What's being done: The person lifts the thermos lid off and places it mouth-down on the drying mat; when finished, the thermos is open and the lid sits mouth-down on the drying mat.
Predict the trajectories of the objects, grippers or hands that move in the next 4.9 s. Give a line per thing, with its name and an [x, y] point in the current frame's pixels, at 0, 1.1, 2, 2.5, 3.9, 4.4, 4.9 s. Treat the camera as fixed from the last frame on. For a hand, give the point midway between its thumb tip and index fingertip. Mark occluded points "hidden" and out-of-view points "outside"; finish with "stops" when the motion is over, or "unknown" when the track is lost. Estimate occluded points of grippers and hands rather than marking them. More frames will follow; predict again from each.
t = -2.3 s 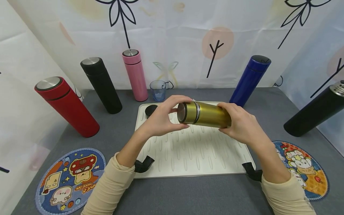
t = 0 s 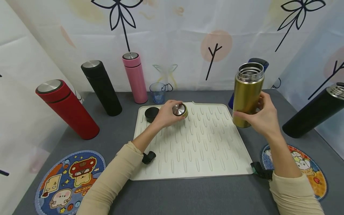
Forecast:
gold thermos body: [247, 97] [268, 101] [274, 105] [277, 106] [280, 109] stops
left hand: [183, 110] [182, 111] [184, 112] [183, 111] [168, 100] stops
right hand: [245, 102] [264, 106] [271, 108] [274, 110] [288, 103] [297, 95] [264, 92]

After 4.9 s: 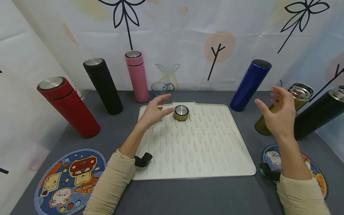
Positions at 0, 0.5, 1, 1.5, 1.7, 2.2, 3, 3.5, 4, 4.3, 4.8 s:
blue thermos body: [249, 88] [249, 88] [249, 88] [247, 89] [247, 88] [245, 89] [236, 93] [221, 98] [216, 108] [213, 111] [213, 110]
blue lid with black top: [261, 67] [261, 67] [261, 67] [260, 67] [260, 67] [253, 69] [233, 76] [210, 90] [190, 108] [186, 113] [184, 111]
left hand: [171, 102] [172, 103] [172, 103] [172, 103] [172, 104] [174, 104] [176, 103] [181, 104] [191, 110] [191, 114] [190, 113]
right hand: [268, 93] [262, 90] [258, 82] [256, 78] [256, 77] [249, 81] [235, 86] [219, 97] [205, 109] [201, 113] [209, 111]

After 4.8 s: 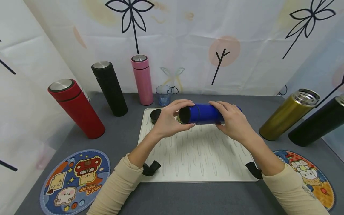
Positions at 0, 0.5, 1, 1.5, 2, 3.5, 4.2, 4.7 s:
blue thermos body: [217, 114] [218, 115] [224, 112] [222, 117] [224, 117] [223, 119] stops
blue lid with black top: [189, 115] [191, 116] [195, 112] [200, 116] [199, 116] [197, 117] [197, 118] [199, 119]
left hand: [194, 116] [196, 117] [199, 110] [204, 117] [205, 117] [202, 116] [203, 119] [203, 122]
right hand: [212, 115] [215, 116] [220, 114] [221, 118] [221, 118] [220, 120] stops

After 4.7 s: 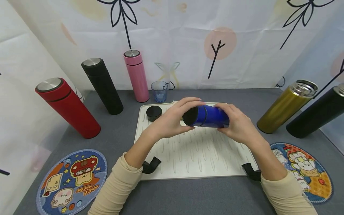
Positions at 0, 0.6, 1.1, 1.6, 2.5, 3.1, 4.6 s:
blue thermos body: [219, 117] [219, 116] [219, 119] [218, 117] [226, 105] [239, 99] [248, 91]
blue lid with black top: [194, 115] [193, 111] [195, 115] [192, 107] [194, 108] [201, 112] [209, 111]
left hand: [199, 118] [199, 112] [198, 116] [199, 107] [199, 107] [206, 111] [212, 110]
right hand: [217, 118] [217, 118] [217, 121] [218, 119] [230, 111] [240, 100] [248, 91]

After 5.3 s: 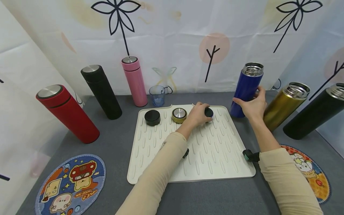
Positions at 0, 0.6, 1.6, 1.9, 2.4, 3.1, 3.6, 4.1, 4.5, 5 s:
red thermos body: [73, 118] [73, 118] [73, 118] [73, 118] [73, 118] [73, 118] [73, 118] [71, 117] [72, 117] [81, 118]
red lid with steel top: [53, 96] [53, 96] [53, 96] [53, 96] [53, 96] [53, 96] [53, 96] [53, 96] [52, 94] [76, 95]
left hand: [211, 112] [210, 108] [184, 109] [170, 104] [147, 102] [102, 112] [71, 116] [65, 114] [69, 115] [80, 115]
right hand: [246, 91] [246, 87] [246, 86] [247, 87] [248, 88] [230, 101] [217, 107] [210, 110] [202, 117] [197, 121]

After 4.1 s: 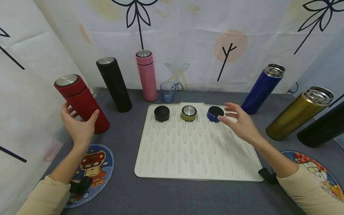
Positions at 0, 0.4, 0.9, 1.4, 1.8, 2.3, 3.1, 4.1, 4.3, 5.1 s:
red thermos body: [85, 108] [85, 108] [94, 110] [125, 110] [138, 120] [154, 126] [157, 129] stops
red lid with steel top: [69, 85] [69, 85] [91, 87] [142, 100] [169, 116] [190, 128] [194, 129] [196, 127] stops
left hand: [80, 104] [83, 106] [93, 107] [120, 112] [142, 120] [159, 126] [164, 130] stops
right hand: [222, 110] [214, 116] [208, 120] [201, 122] [194, 124] [190, 122] [193, 133] [193, 130] [192, 124] [191, 129]

